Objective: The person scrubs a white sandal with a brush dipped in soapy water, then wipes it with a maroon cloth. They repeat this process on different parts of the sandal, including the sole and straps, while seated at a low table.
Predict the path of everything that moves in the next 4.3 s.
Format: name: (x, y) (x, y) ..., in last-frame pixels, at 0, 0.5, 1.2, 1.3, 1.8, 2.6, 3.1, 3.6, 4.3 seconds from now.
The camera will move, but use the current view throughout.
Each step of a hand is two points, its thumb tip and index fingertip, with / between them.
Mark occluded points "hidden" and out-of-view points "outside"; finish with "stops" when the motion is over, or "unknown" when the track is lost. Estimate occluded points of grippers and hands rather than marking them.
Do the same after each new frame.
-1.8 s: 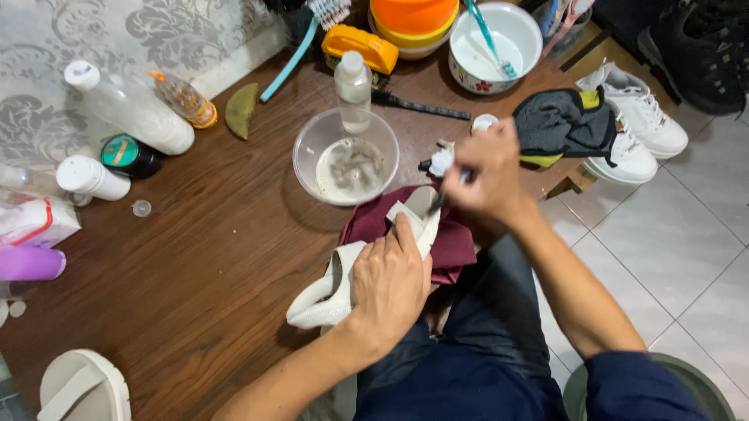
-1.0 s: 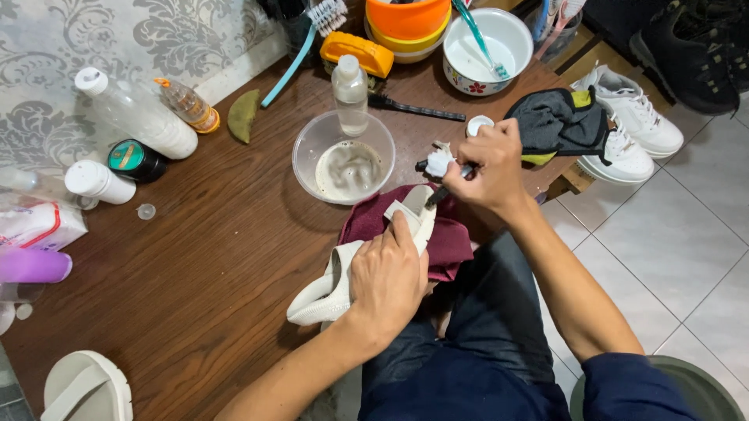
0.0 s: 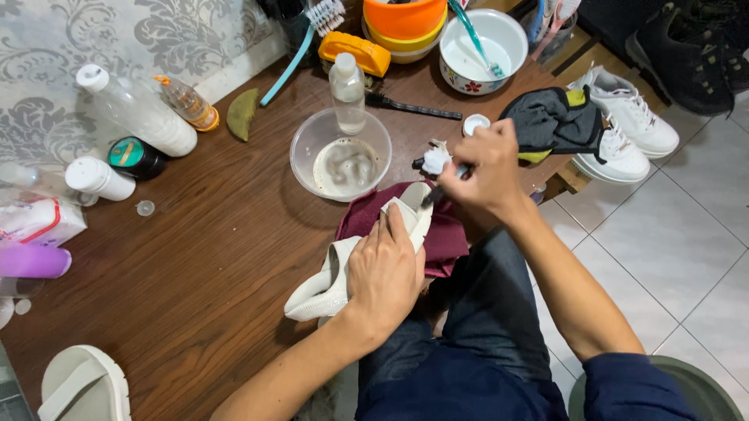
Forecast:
small black scrubbing brush: (454, 177) (452, 191) (446, 207) (459, 182) (458, 182) (459, 183) (460, 190) (451, 197) (447, 190)
left hand: (417, 245)/(391, 206) (407, 252)/(382, 193) (406, 252)/(381, 179) (406, 251)/(383, 181) (406, 250)/(384, 180) (408, 251)/(384, 183) (406, 251)/(383, 184) (409, 250)/(386, 182) (408, 248)/(389, 185)
right hand: (448, 164)/(466, 172) (441, 178)/(459, 187) (435, 192)/(452, 203) (452, 168)/(465, 179) (452, 167)/(462, 180) (452, 168)/(463, 181) (451, 175)/(463, 187) (438, 184)/(453, 194) (432, 179)/(452, 189)

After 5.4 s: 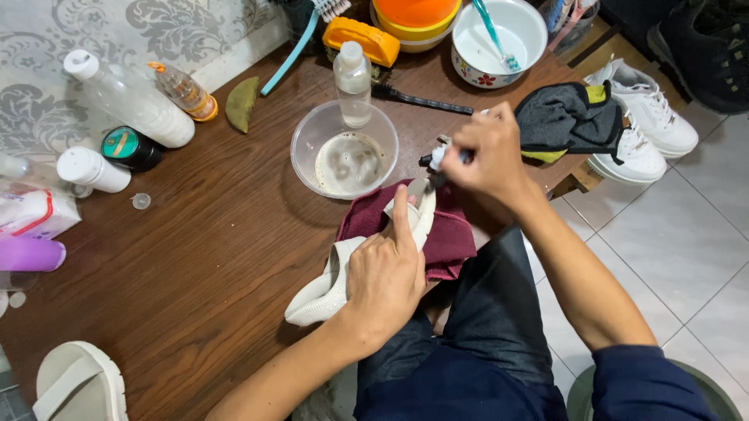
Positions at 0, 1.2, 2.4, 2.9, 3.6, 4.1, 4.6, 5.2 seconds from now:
small black scrubbing brush: (460, 159) (457, 186) (469, 180) (469, 191) (441, 234) (447, 220) (466, 195) (456, 226)
left hand: (412, 252)/(396, 185) (412, 255)/(398, 186) (423, 270)/(403, 220) (416, 275)/(407, 223) (414, 276)/(410, 224) (418, 266)/(407, 213) (417, 263)/(404, 209) (412, 265)/(405, 204)
right hand: (451, 149)/(466, 157) (441, 173)/(461, 181) (461, 165)/(481, 177) (461, 174)/(478, 183) (428, 217)/(448, 228) (440, 203)/(456, 217) (457, 176)/(472, 187) (447, 214)/(465, 225)

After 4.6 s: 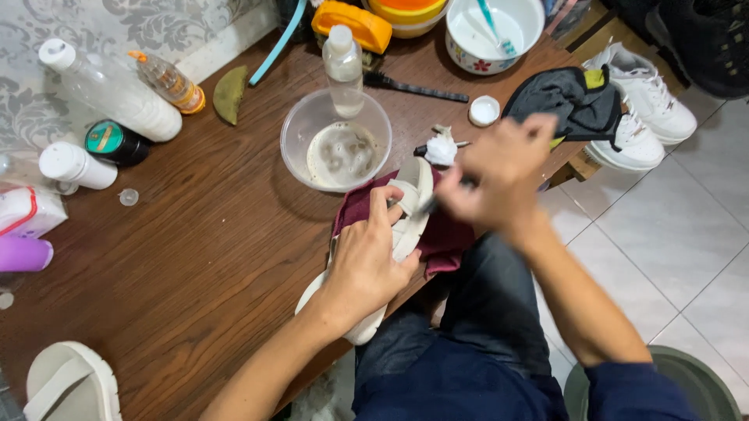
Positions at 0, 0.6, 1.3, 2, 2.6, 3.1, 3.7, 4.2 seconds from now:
white sandal: (372, 253) (371, 250) (372, 252) (372, 248) (369, 246) (367, 255) (352, 256) (354, 260)
small black scrubbing brush: (462, 185) (453, 217) (466, 190) (471, 167) (457, 195) (483, 185) (445, 294) (449, 256)
maroon cloth: (424, 227) (424, 227) (424, 227) (424, 227) (431, 218) (435, 192) (436, 216) (444, 188)
left hand: (414, 255)/(399, 200) (409, 258)/(400, 195) (411, 256)/(403, 197) (412, 255)/(402, 194) (404, 251)/(393, 193) (398, 266)/(403, 226) (396, 264)/(400, 209) (403, 264)/(398, 203)
right hand: (454, 165)/(469, 177) (443, 205)/(462, 216) (455, 173)/(470, 188) (464, 151)/(479, 165) (436, 221)/(459, 179) (452, 184)/(447, 176) (416, 270)/(417, 263) (437, 241)/(431, 212)

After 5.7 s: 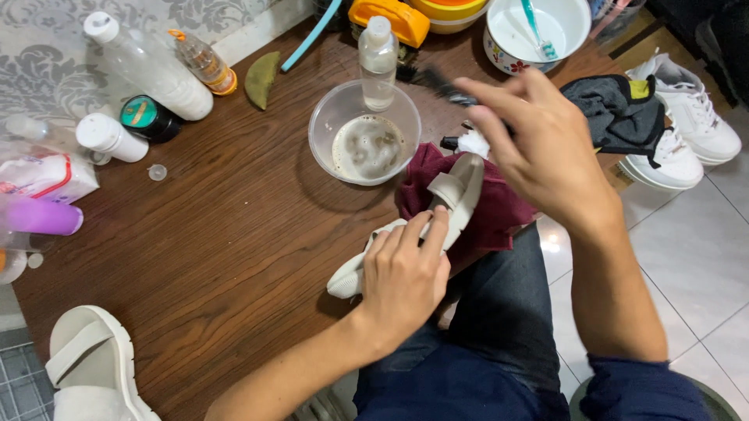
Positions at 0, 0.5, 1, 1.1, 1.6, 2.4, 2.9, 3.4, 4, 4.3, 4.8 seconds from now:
white sandal: (415, 232) (408, 238) (429, 239) (427, 235) (434, 228) (444, 229) stops
small black scrubbing brush: (470, 103) (407, 136) (414, 141) (415, 136) (436, 119) (528, 162) (523, 167) (519, 184) (530, 168) (532, 168) (533, 182)
left hand: (435, 247)/(441, 210) (397, 307)/(369, 241) (437, 302)/(413, 225) (439, 291)/(413, 220) (443, 286)/(443, 238) (449, 290)/(446, 235) (450, 286)/(437, 234) (452, 287)/(439, 237) stops
right hand: (473, 114)/(461, 75) (403, 126)/(412, 131) (418, 148)/(411, 135) (421, 143)/(413, 131) (446, 127)/(440, 109) (529, 146)/(547, 160) (527, 150)/(532, 169) (514, 169)/(530, 184) (537, 148)/(539, 169) (539, 147)/(554, 170) (541, 166)/(543, 187)

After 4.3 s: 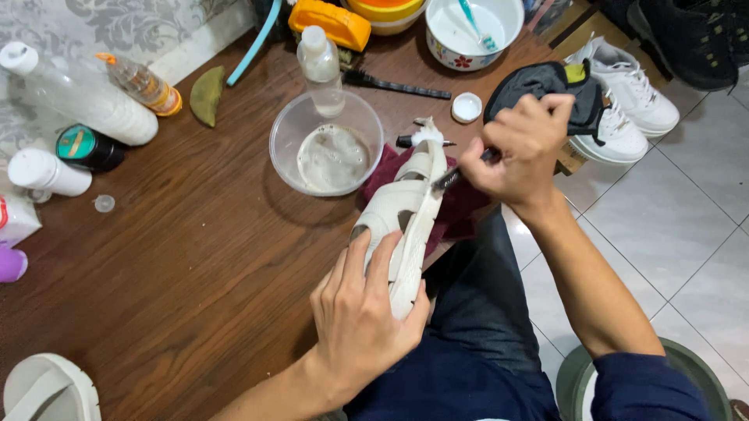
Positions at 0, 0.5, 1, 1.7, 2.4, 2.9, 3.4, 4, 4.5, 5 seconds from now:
small black scrubbing brush: (480, 159) (482, 173) (473, 191) (480, 191) (487, 179) (480, 170) (483, 170) (464, 200) (459, 192) (472, 175)
right hand: (483, 139)/(500, 159) (488, 156)/(493, 176) (473, 174)/(478, 192) (484, 176)/(487, 194) (491, 166)/(499, 183) (484, 155)/(493, 174) (488, 153)/(500, 172) (465, 183)/(479, 198) (454, 174)/(465, 187) (470, 156)/(477, 177)

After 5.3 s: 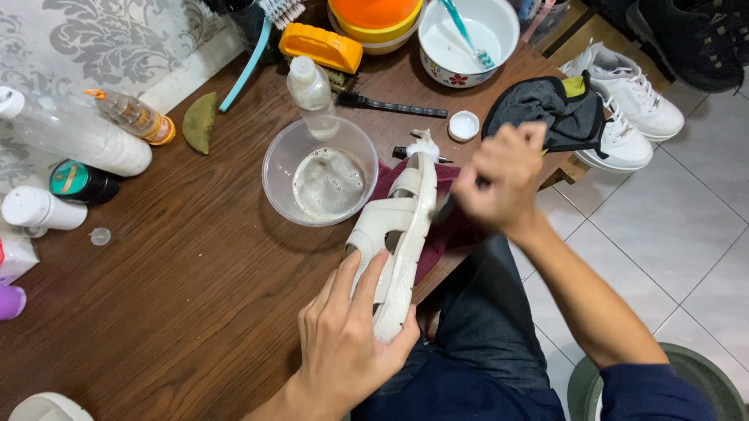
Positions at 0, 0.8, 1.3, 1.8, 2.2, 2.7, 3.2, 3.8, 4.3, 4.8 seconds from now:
small black scrubbing brush: (476, 184) (481, 152) (475, 210) (474, 219) (471, 221) (481, 225) (486, 223) (464, 250) (461, 249) (467, 250)
left hand: (409, 305)/(383, 255) (413, 307)/(393, 261) (417, 310)/(395, 266) (420, 308)/(396, 266) (422, 309)/(394, 263) (428, 315)/(396, 258) (423, 314)/(404, 255) (417, 313)/(404, 255) (418, 316)/(402, 254) (418, 317)/(401, 250)
right hand: (477, 166)/(484, 186) (480, 136)/(491, 160) (471, 192)/(481, 210) (469, 202)/(483, 218) (471, 202)/(479, 220) (482, 208)/(492, 227) (485, 207)/(497, 225) (450, 238)/(467, 252) (453, 235)/(464, 250) (465, 238)/(472, 253)

